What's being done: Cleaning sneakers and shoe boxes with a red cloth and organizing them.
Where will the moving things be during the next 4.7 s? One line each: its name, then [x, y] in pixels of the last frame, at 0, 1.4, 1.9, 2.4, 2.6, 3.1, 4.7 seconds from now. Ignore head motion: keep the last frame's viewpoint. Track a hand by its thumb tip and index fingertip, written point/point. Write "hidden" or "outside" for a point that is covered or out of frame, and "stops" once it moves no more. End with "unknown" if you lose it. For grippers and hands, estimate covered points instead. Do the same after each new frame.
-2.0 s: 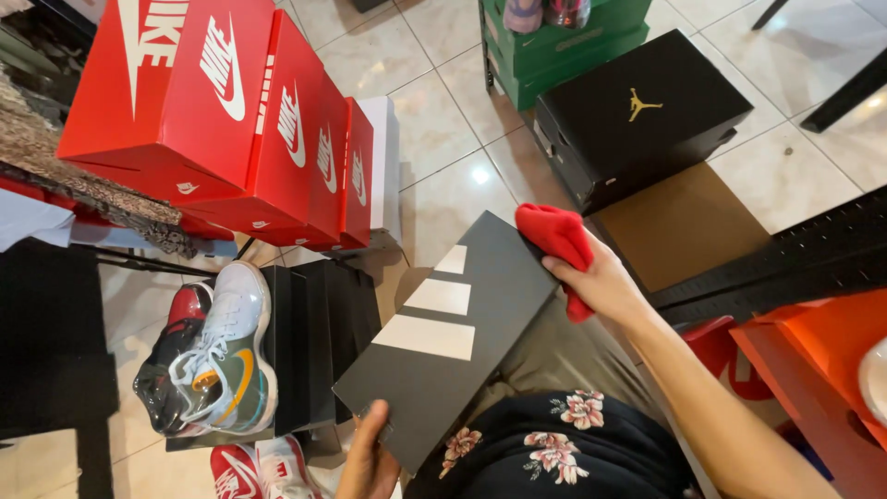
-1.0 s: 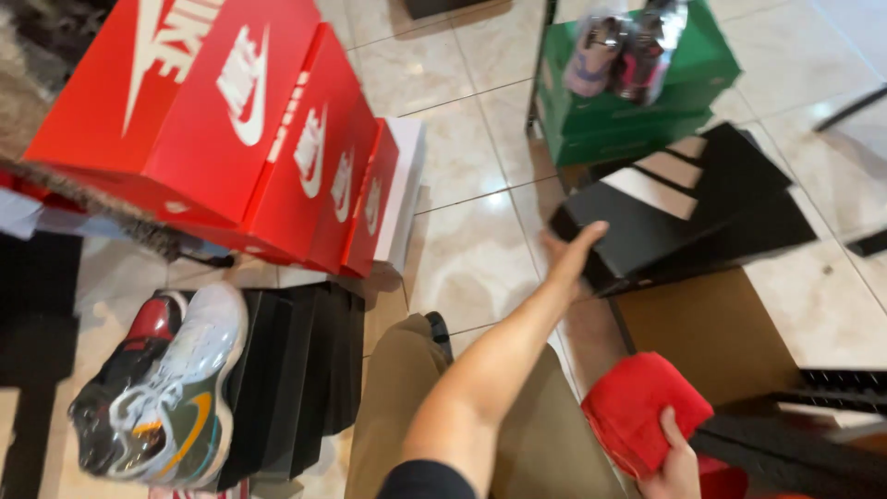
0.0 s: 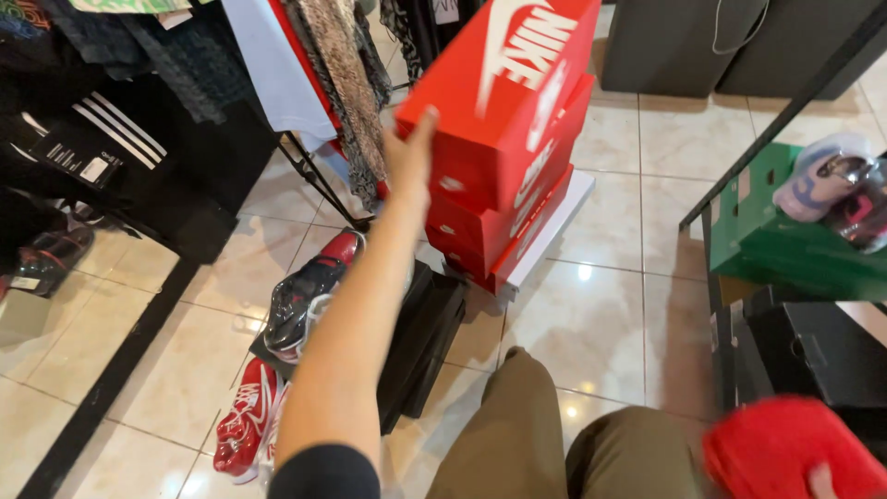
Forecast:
red cleaning cloth: [790, 450] [619, 415] [614, 443] [666, 430] outside outside outside
red Nike shoe box: [499, 90] [584, 450] [586, 489] outside [584, 466] [580, 372] [675, 380]
left hand: [430, 113]/[411, 120] [439, 444]/[452, 415] outside/[441, 419] outside/[452, 491] [409, 482]/[420, 441] [431, 456]/[468, 446] [525, 426]/[525, 402]
right hand: [834, 451]/[812, 425] [638, 466]/[635, 428] outside/[636, 454] outside/[684, 468] outside [685, 485]/[660, 464] outside

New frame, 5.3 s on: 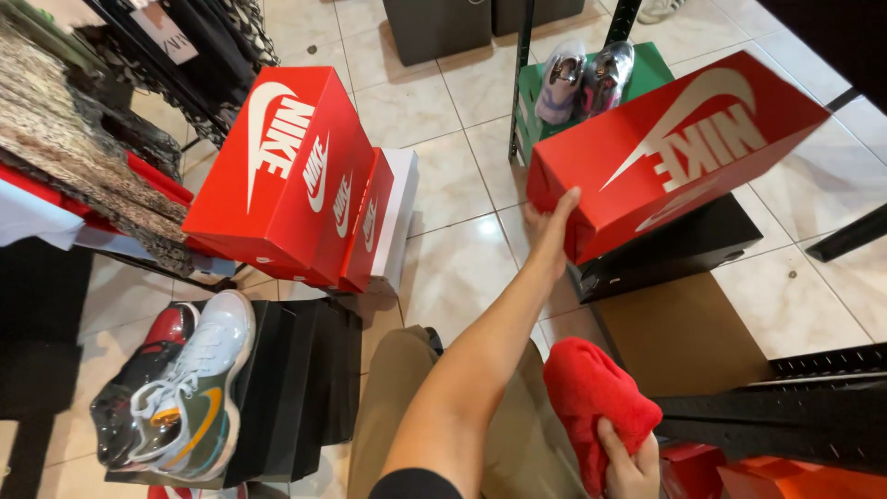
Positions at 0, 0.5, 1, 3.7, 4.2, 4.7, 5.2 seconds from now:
red cleaning cloth: [596, 402] [552, 395] [515, 389] [427, 322] [392, 327] [397, 320] [303, 432]
red Nike shoe box: [672, 152] [553, 219] stops
red Nike shoe box: [281, 166] [281, 166] [288, 161] [444, 366] [412, 370] [417, 365] [411, 387]
left hand: [572, 195]/[535, 198] [464, 214]/[462, 231] [235, 209]/[256, 227] unknown

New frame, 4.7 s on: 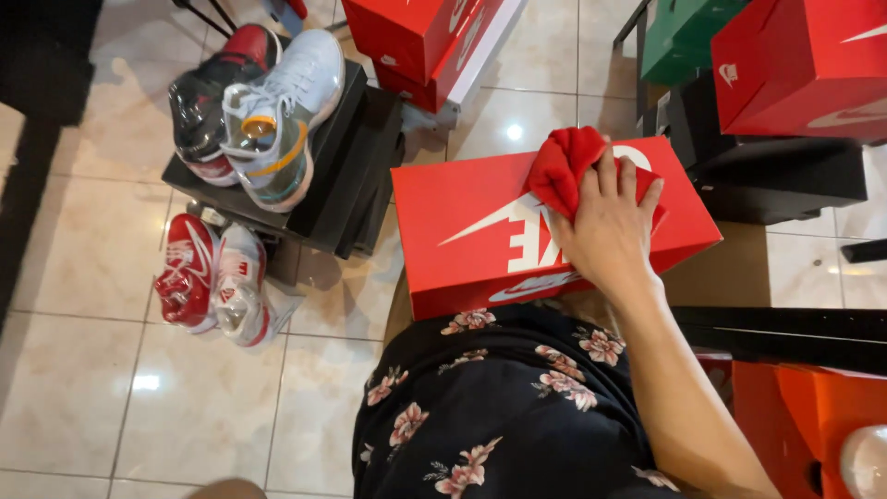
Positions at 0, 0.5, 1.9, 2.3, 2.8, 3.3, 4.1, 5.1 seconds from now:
red cleaning cloth: [568, 169] [456, 242] [534, 269] [761, 200] [750, 294] [664, 216] [497, 254] [772, 280]
red Nike shoe box: [552, 226] [559, 239] [594, 273] [556, 231] [564, 238] [555, 263] [543, 235] [880, 15]
left hand: [429, 295]/[333, 110] [431, 243]/[410, 229] [500, 372]/[438, 257] [394, 260]/[398, 241] [421, 259]/[439, 260] [421, 254]/[440, 269] [432, 276]/[440, 270] outside/[773, 8]
right hand: [551, 215]/[585, 173] [499, 274]/[455, 220] [601, 300]/[571, 233] [759, 206]/[749, 207] [752, 301]/[760, 285] [643, 257]/[660, 221] [546, 285]/[528, 229] [778, 287]/[774, 279]

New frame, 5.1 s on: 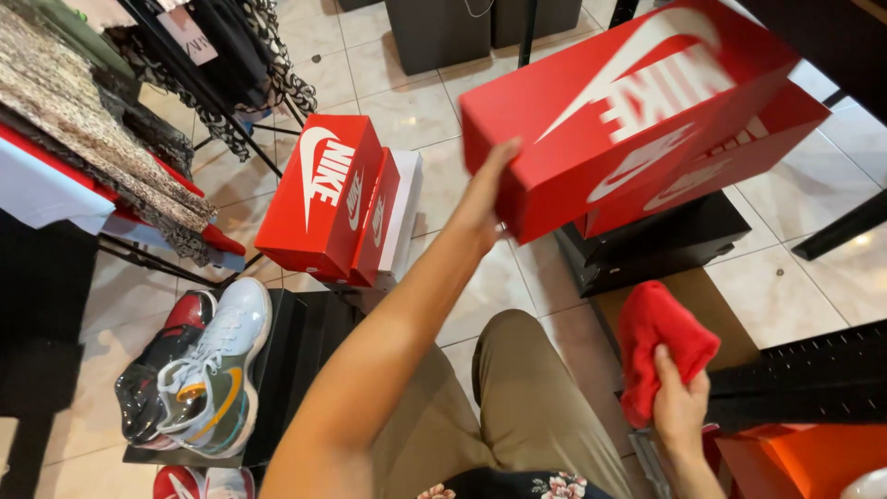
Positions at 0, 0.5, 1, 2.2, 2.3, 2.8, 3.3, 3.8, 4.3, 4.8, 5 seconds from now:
red cleaning cloth: [658, 347] [591, 359] [509, 362] [458, 372] [383, 454] [399, 462] [376, 485] [598, 298] [599, 325] [493, 358] [357, 472]
red Nike shoe box: [624, 114] [655, 84] [655, 144] stops
red Nike shoe box: [322, 194] [322, 194] [322, 194] [501, 392] [505, 389] [510, 388] [475, 421] [433, 343] [438, 339] [458, 410] [457, 397]
left hand: [513, 146]/[518, 159] [602, 84]/[583, 109] [378, 236]/[375, 259] [364, 479]/[374, 444] [366, 481]/[379, 447] [376, 443]/[357, 432] outside/[316, 492] outside/[337, 463] [338, 482]/[372, 444] outside/[354, 491] outside/[352, 481]
right hand: [664, 353]/[661, 344] [605, 361]/[598, 350] [540, 344]/[502, 350] [488, 422]/[468, 378] [436, 484]/[391, 426] [451, 484]/[415, 439] [453, 498]/[412, 462] [600, 286]/[586, 286] [590, 348]/[576, 326] [502, 407]/[500, 357] outside/[370, 463]

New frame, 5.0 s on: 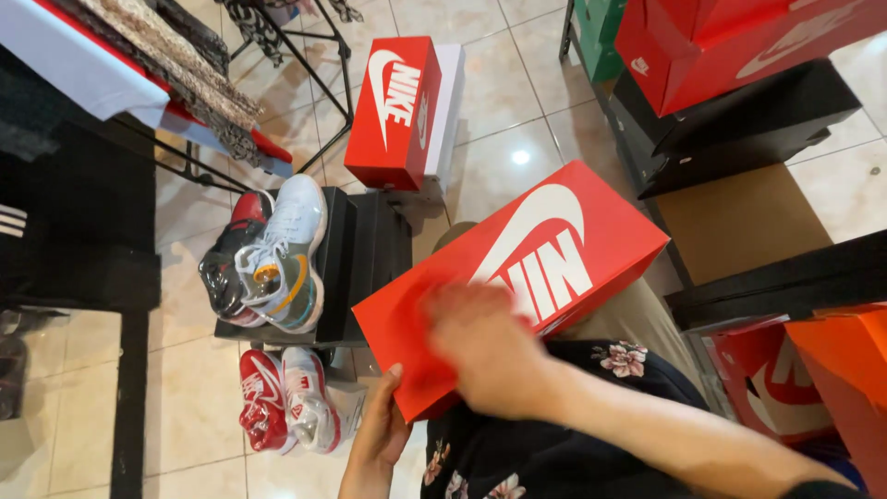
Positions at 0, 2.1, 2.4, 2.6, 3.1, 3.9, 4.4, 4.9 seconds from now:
red cleaning cloth: [423, 333] hidden hidden hidden hidden [581, 211] [715, 180] [441, 319]
red Nike shoe box: [510, 284] outside outside [807, 41] [753, 184] stops
red Nike shoe box: [394, 111] [394, 111] [394, 111] [394, 111] [394, 111] [400, 93] [466, 168] [529, 243]
left hand: [396, 373]/[416, 359] [754, 178]/[667, 202] [754, 178]/[686, 212] [739, 196]/[693, 219] [585, 160]/[591, 168] [397, 148]/[406, 152] [389, 267]/[402, 263] [428, 363]/[432, 343]

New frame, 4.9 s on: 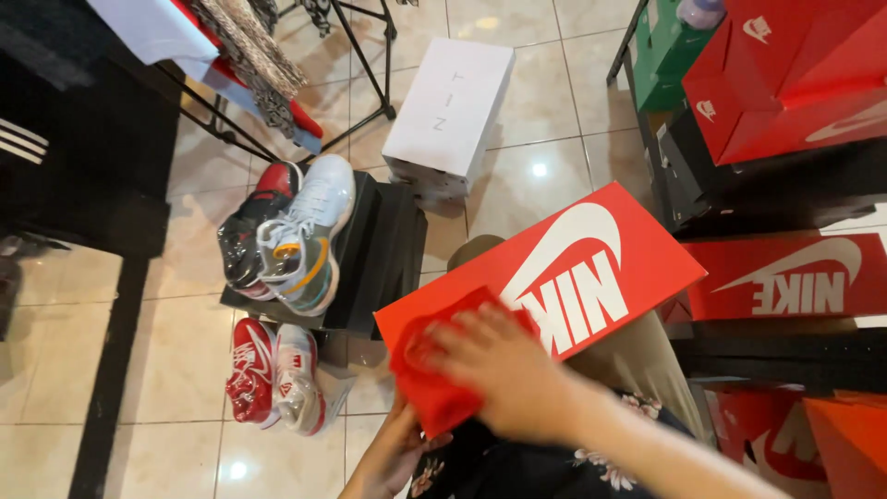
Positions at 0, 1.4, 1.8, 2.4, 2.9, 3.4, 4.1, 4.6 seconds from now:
red cleaning cloth: [443, 367] [771, 198] [614, 303] [605, 269] [613, 256] [623, 409] [641, 404] hidden
red Nike shoe box: [541, 291] [542, 313] [507, 249] [524, 338] [541, 327] [722, 280] [831, 247] [806, 261]
left hand: [418, 401]/[424, 375] [384, 398]/[405, 377] [389, 367]/[411, 342] [390, 390]/[411, 381] [415, 385]/[432, 371] [583, 324]/[544, 273] [766, 273]/[673, 257] [678, 231]/[657, 229]
right hand: [486, 386]/[446, 340] [783, 181]/[778, 187] [631, 282]/[602, 267] [566, 314]/[598, 279] [590, 306]/[604, 271] [660, 458]/[647, 426] [688, 428]/[669, 397] unknown

